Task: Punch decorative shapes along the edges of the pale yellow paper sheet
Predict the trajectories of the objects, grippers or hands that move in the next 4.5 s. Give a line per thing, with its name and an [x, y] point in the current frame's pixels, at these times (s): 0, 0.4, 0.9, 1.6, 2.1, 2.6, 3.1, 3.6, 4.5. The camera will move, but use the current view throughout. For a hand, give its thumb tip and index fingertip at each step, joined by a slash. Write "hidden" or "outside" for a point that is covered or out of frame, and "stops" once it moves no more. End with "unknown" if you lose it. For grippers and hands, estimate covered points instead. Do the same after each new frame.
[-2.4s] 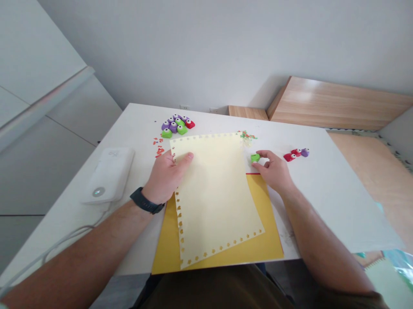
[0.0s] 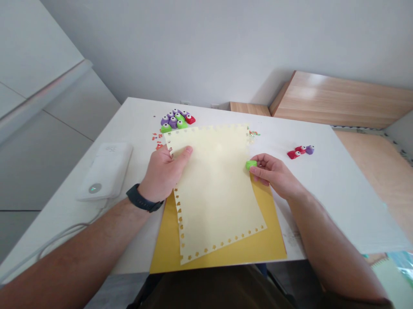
left hand: [196, 150]/[197, 143] [197, 150]/[198, 143] [198, 152]/[199, 144] [197, 153]/[199, 143] [197, 154]/[199, 144] [199, 154]/[199, 145] [200, 155]/[200, 146] [200, 154]/[200, 147] [203, 157]/[202, 149]

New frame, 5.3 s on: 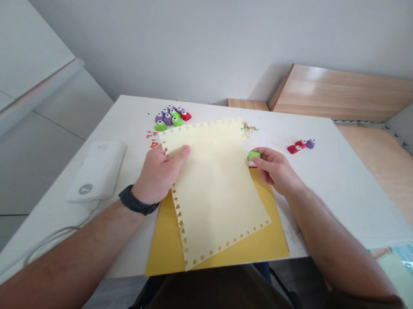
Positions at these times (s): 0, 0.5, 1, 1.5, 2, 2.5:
green craft punch: [254, 156] [258, 148] [255, 153] [261, 148] [258, 144] [260, 140]
right hand: [252, 158]/[252, 155] [256, 149]/[256, 147] [256, 158]/[255, 145] [260, 153]/[263, 142] [260, 142]/[262, 142] [262, 139]/[264, 140]

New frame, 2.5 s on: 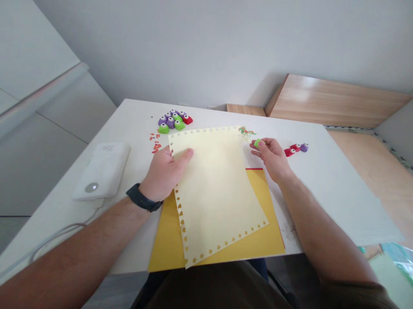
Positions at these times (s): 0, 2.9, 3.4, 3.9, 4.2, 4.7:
pale yellow paper sheet: [214, 191] [217, 198] [217, 198] [217, 199] [217, 200] [220, 206]
green craft punch: [257, 143] [271, 147] [273, 150] [278, 153] [283, 152] [282, 153]
right hand: [260, 142]/[261, 143] [276, 144]/[273, 145] [281, 142]/[271, 148] [276, 153]/[278, 152] [281, 151]/[283, 147] [262, 146]/[264, 140]

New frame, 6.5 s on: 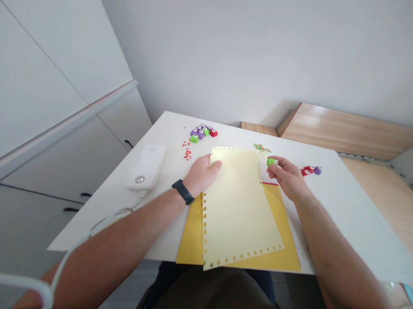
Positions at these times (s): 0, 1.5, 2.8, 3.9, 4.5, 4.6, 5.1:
pale yellow paper sheet: [237, 206] [238, 187] [238, 185] [236, 183] stops
green craft punch: [272, 162] [280, 171] [275, 174] [271, 170] stops
right hand: [269, 166]/[270, 159] [271, 166]/[270, 170] [273, 165]/[269, 170] [272, 170]/[267, 166] stops

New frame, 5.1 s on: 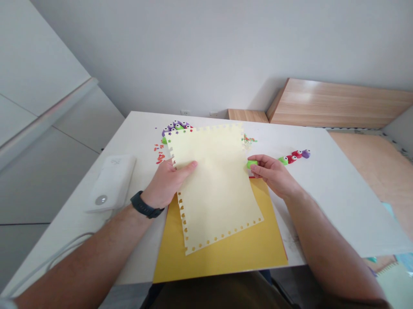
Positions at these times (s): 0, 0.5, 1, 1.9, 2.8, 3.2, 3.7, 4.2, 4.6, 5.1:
right hand: [252, 166]/[249, 160] [251, 167]/[249, 161] [252, 166]/[250, 160] [251, 167]/[250, 161] [249, 170]/[248, 161] [248, 172]/[247, 164] stops

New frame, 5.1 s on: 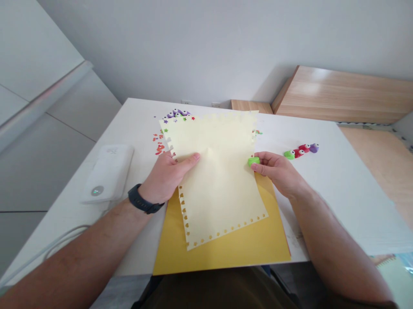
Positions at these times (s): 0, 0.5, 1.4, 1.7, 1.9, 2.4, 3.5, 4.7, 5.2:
right hand: [251, 166]/[251, 158] [252, 166]/[252, 158] [251, 166]/[252, 159] [251, 166]/[252, 159] [251, 165]/[252, 160] [250, 165]/[251, 161] [247, 165]/[250, 161] [257, 158]/[255, 155] [259, 156]/[257, 153]

